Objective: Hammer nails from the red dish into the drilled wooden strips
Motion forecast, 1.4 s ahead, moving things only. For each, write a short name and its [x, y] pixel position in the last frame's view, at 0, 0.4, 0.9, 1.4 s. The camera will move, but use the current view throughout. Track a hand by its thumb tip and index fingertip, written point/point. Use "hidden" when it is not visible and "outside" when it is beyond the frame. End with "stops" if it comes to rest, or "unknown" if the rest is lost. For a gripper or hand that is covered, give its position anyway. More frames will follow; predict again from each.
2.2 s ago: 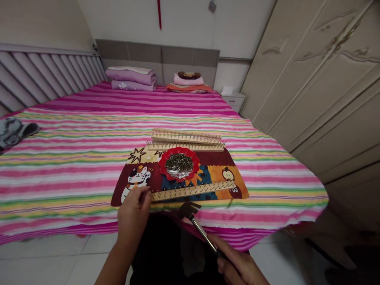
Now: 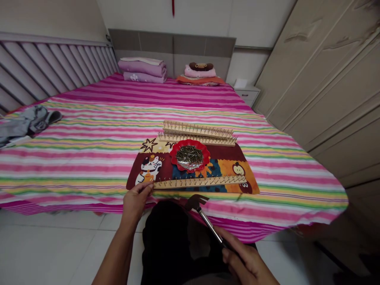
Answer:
claw hammer with black grip: [211, 228] [194, 212] [171, 196] [178, 196]
left hand: [153, 184]/[152, 183] [154, 184]/[154, 184] [155, 186]/[156, 190] [155, 185]/[156, 187]
right hand: [223, 248]/[212, 223] [204, 229]/[193, 207] [180, 209]/[167, 192] [187, 211]/[176, 192]

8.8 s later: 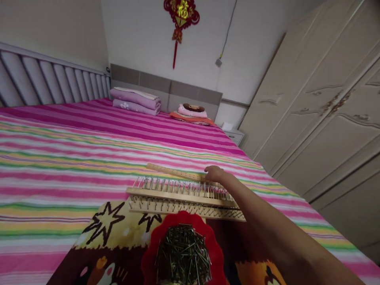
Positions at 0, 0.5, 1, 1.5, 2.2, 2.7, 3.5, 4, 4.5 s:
long drilled wooden strip: [193, 176] [196, 163] outside hidden hidden hidden outside outside hidden

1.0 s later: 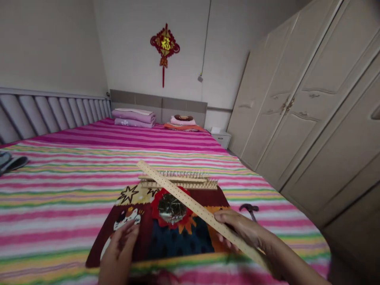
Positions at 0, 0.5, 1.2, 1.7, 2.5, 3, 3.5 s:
claw hammer with black grip: [253, 217] [253, 217] [253, 217] [253, 217] [253, 217] [253, 217] [259, 230]
long drilled wooden strip: [199, 211] outside outside outside [187, 256] [180, 242] hidden
left hand: [137, 230]/[133, 222] outside/[169, 273] outside outside/[118, 280] [122, 271]/[120, 261] [128, 258]/[125, 246] unknown
right hand: [213, 216]/[215, 231] outside outside outside [224, 255]/[221, 244] [215, 241]/[214, 233] [253, 232]/[252, 225]

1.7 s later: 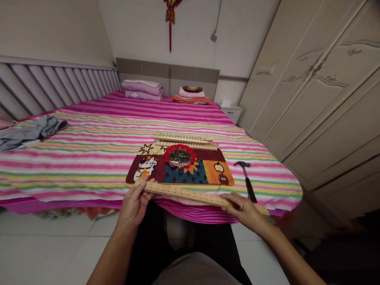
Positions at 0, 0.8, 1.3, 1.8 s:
long drilled wooden strip: [193, 196] [189, 181] [185, 176] hidden
right hand: [223, 207]/[218, 200] [215, 183]/[214, 179] [210, 178]/[210, 174] [239, 174]/[240, 170]

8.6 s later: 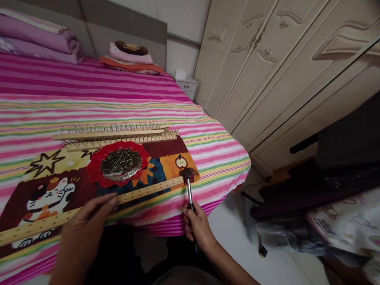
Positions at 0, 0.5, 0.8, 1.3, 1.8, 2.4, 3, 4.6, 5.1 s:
claw hammer with black grip: [191, 204] [204, 202] [206, 203] [201, 203] [200, 201] [210, 197] [209, 197] [206, 206] [208, 206]
right hand: [184, 208]/[187, 210] [202, 206]/[199, 212] [205, 206]/[201, 211] [202, 208]/[195, 206] [201, 203]/[195, 199] [208, 201]/[205, 198] [208, 201]/[205, 199] [205, 210]/[203, 208] [207, 209]/[206, 207]

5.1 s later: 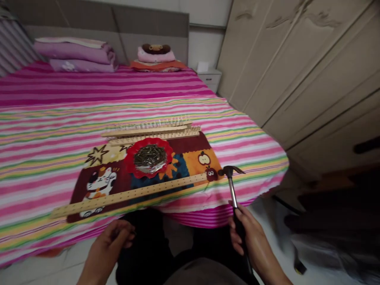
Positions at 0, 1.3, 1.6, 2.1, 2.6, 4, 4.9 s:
claw hammer with black grip: [235, 206] [227, 204] [219, 201] [228, 201] [230, 201] [231, 203] [212, 203]
left hand: [136, 225]/[133, 226] [196, 175]/[196, 177] [195, 176]/[197, 177] [195, 177]/[197, 176] [158, 166]/[158, 167] [190, 173]/[187, 173] [191, 177]/[192, 179]
right hand: [234, 209]/[232, 206] [230, 209]/[220, 200] [221, 203]/[213, 197] [228, 203]/[221, 196] [231, 204]/[225, 198] [232, 206]/[224, 199] [216, 207]/[208, 201]

